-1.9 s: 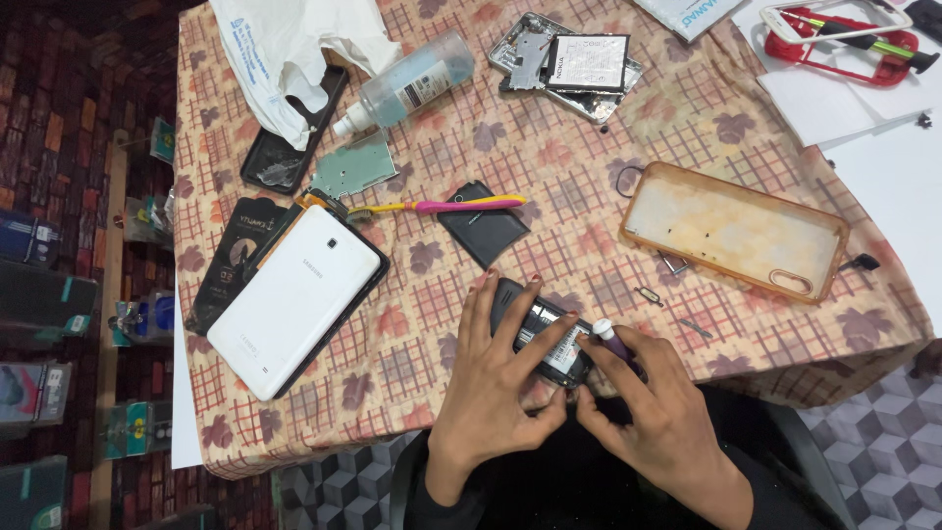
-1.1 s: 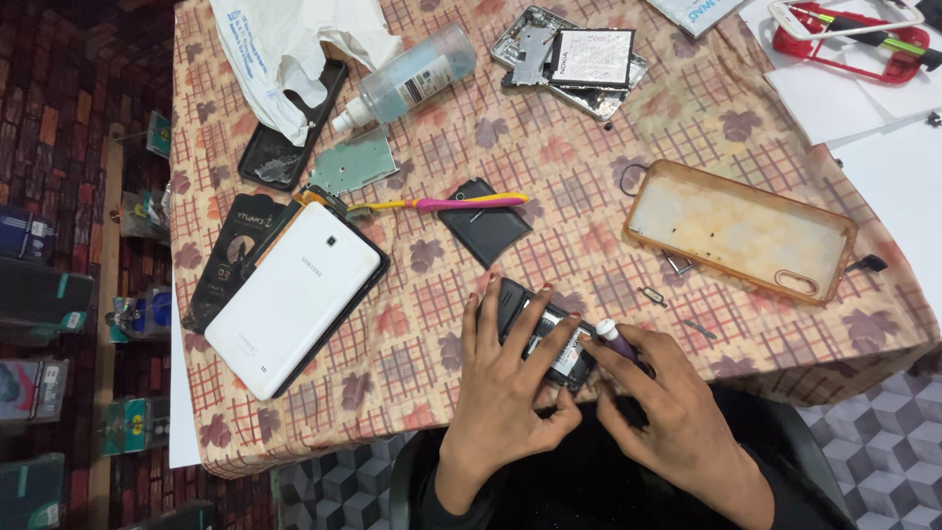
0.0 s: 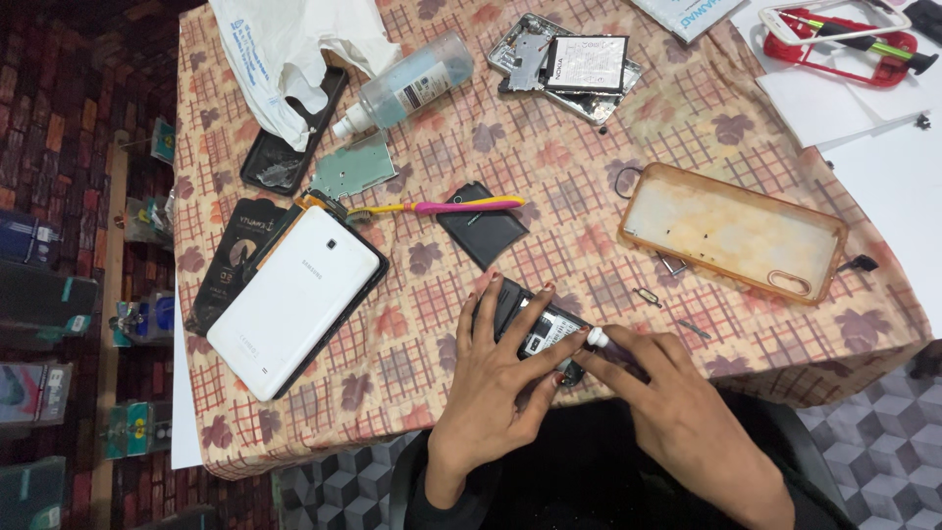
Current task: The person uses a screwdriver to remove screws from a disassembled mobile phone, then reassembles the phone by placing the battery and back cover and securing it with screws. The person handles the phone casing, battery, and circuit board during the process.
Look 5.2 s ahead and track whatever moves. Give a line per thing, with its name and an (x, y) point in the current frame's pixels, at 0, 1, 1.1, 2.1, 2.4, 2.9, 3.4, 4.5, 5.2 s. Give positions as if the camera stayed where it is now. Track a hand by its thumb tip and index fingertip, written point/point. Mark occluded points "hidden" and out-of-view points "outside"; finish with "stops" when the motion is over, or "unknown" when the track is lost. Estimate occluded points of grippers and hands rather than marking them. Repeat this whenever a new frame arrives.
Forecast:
purple and white screwdriver: (612, 349) (785, 205) (765, 202) (672, 357) (668, 355) (663, 356) (667, 355) (789, 296) (783, 210)
left hand: (556, 379)/(587, 336) (553, 378)/(591, 342) (552, 378)/(590, 343) (551, 370)/(594, 335) (550, 376)/(592, 336) (559, 387)/(594, 338) (559, 387)/(593, 339) (558, 387)/(585, 336) (574, 391)/(558, 313)
right hand: (640, 401)/(588, 353) (746, 214)/(853, 192) (733, 210)/(830, 183) (661, 372)/(730, 327) (658, 374)/(723, 327) (652, 376)/(718, 324) (655, 372)/(717, 321) (753, 302)/(867, 284) (756, 232)/(843, 196)

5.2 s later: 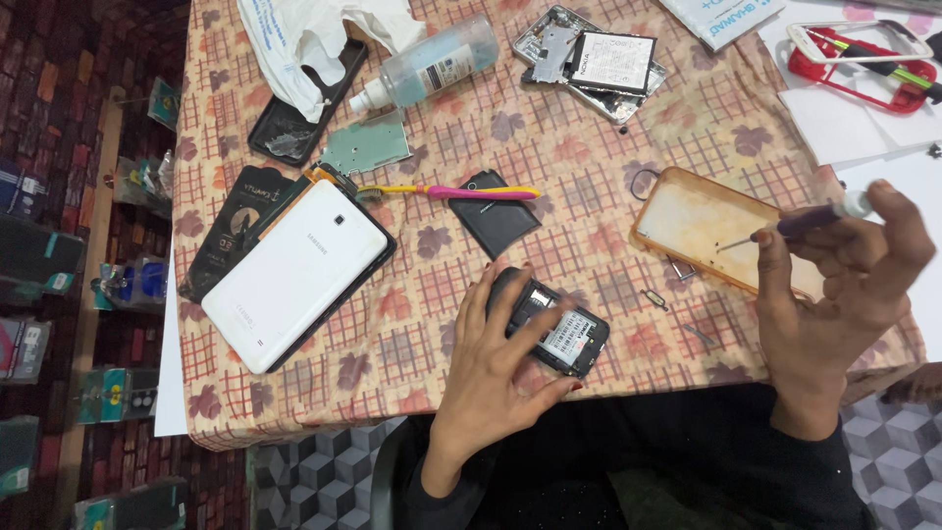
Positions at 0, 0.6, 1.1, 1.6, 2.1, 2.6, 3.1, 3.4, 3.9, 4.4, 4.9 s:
purple and white screwdriver: (802, 222) (747, 325) (679, 358) (684, 367) (688, 380) (689, 380) (695, 379) (692, 381) (691, 378) (690, 377) (690, 371)
left hand: (574, 387)/(565, 307) (573, 384)/(580, 333) (576, 381)/(578, 336) (576, 381)/(578, 333) (575, 383)/(577, 330) (572, 380)/(540, 292) (575, 382)/(569, 324) stops
right hand: (770, 242)/(866, 212) (725, 323)/(835, 307) (653, 364)/(743, 335) (665, 368)/(750, 352) (673, 379)/(756, 371) (674, 382)/(758, 375) (680, 383)/(766, 378) (677, 382)/(760, 377) (674, 376)/(754, 372) (673, 377)/(755, 369) (675, 374)/(757, 360)

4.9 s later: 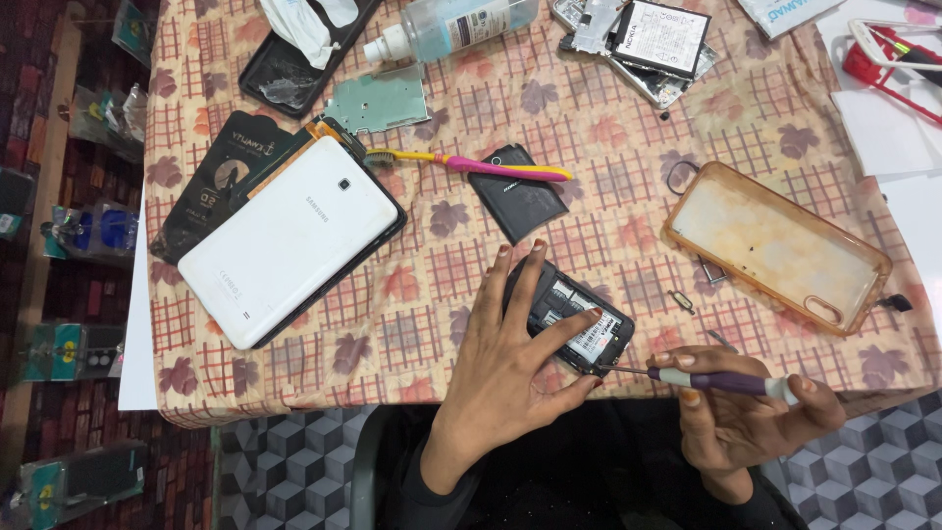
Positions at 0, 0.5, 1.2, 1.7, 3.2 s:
right hand: (696, 381)/(794, 376) (697, 381)/(793, 373) (701, 378)/(796, 372) (699, 377)/(795, 371) (699, 369)/(802, 349)

